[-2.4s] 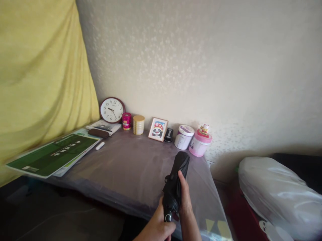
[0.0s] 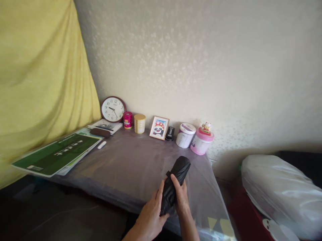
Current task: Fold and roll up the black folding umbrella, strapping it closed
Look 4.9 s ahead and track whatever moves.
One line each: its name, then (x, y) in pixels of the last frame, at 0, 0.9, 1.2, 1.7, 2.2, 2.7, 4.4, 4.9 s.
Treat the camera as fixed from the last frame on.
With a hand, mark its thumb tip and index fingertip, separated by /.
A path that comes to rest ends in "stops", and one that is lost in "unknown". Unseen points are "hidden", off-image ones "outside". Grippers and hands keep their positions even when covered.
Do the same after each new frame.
black folding umbrella: (173, 185) (170, 182) (170, 183) (171, 183) (168, 185) (169, 184) (176, 184) (181, 182)
left hand: (166, 213)/(163, 182) (160, 201)/(167, 182) (161, 201)/(169, 185) (160, 203)/(165, 187) (152, 210)/(158, 185) (147, 209)/(160, 187) (155, 202)/(155, 191) (166, 214)/(156, 209)
right hand: (173, 176)/(174, 173) (175, 186)/(175, 185) (175, 191)/(174, 190) (167, 178)/(166, 179) (172, 173)/(168, 171) (175, 181)/(172, 177) (198, 194)/(194, 192) unknown

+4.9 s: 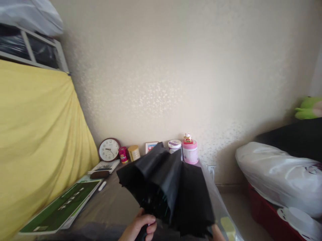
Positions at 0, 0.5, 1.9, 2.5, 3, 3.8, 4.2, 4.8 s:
black folding umbrella: (165, 187) (171, 188) (184, 203) stops
left hand: (155, 216)/(150, 219) (166, 215)/(163, 211) (170, 229)/(169, 200) (170, 232)/(175, 209) (178, 229)/(179, 202) (174, 230)/(179, 205) (171, 236)/(178, 204) (171, 235)/(177, 202)

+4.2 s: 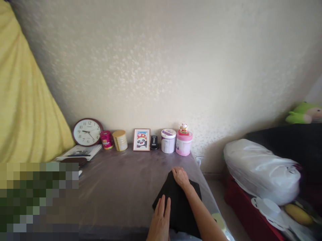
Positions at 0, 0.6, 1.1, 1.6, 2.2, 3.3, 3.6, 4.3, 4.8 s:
left hand: (161, 236)/(169, 200) (161, 236)/(169, 199) (162, 239)/(167, 200) (163, 231)/(163, 203) (170, 223)/(170, 206) (161, 231)/(166, 200) (162, 229)/(164, 199) (162, 227)/(163, 198) (161, 230)/(163, 199)
right hand: (174, 169)/(172, 172) (195, 193)/(195, 196) (171, 180)/(170, 179) (167, 183)/(167, 179) (162, 187)/(158, 190) (167, 175)/(165, 180) (181, 169)/(179, 168) (193, 185)/(193, 185) (179, 175)/(178, 179)

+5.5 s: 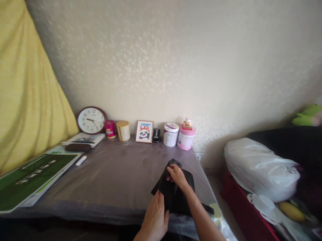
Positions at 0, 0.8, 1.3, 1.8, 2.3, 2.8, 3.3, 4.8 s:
left hand: (163, 211)/(163, 192) (166, 208)/(169, 187) (166, 209)/(168, 187) (166, 208)/(167, 186) (163, 213)/(166, 185) (162, 214)/(165, 186) (162, 215)/(164, 186) (165, 208)/(168, 187)
right hand: (168, 167)/(167, 167) (165, 177)/(162, 179) (172, 160)/(169, 161) (180, 165)/(177, 161) (196, 179)/(193, 181) (193, 176)/(193, 184) (181, 164)/(179, 168) (164, 179)/(160, 181)

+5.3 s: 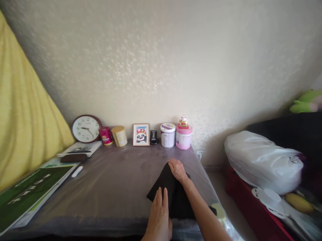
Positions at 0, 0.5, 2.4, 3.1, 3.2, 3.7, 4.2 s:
black folding umbrella: (170, 189) (170, 190) (165, 187) (165, 188) stops
left hand: (164, 222)/(165, 190) (160, 223)/(164, 189) (152, 214)/(150, 186) (153, 216)/(152, 187) (153, 218)/(153, 188) (153, 220)/(153, 191) (157, 219)/(160, 191)
right hand: (170, 163)/(167, 162) (173, 169)/(170, 166) (181, 183)/(177, 183) (172, 172)/(173, 175) (166, 169)/(167, 172) (156, 170)/(156, 171) (156, 177)/(152, 176)

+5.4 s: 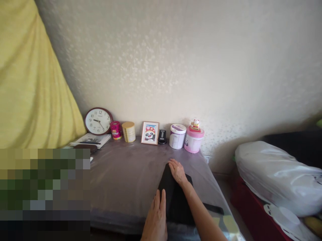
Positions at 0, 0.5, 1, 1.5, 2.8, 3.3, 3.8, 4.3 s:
left hand: (157, 222)/(163, 192) (160, 218)/(163, 191) (158, 224)/(163, 192) (158, 225)/(163, 193) (167, 208)/(169, 203) (162, 216)/(164, 192) (163, 217)/(162, 190) (163, 216)/(162, 190)
right hand: (171, 164)/(167, 163) (192, 181)/(190, 184) (189, 176)/(187, 178) (183, 169)/(184, 177) (165, 171)/(163, 175) (162, 180)/(158, 181) (165, 167)/(162, 169) (192, 173)/(190, 173)

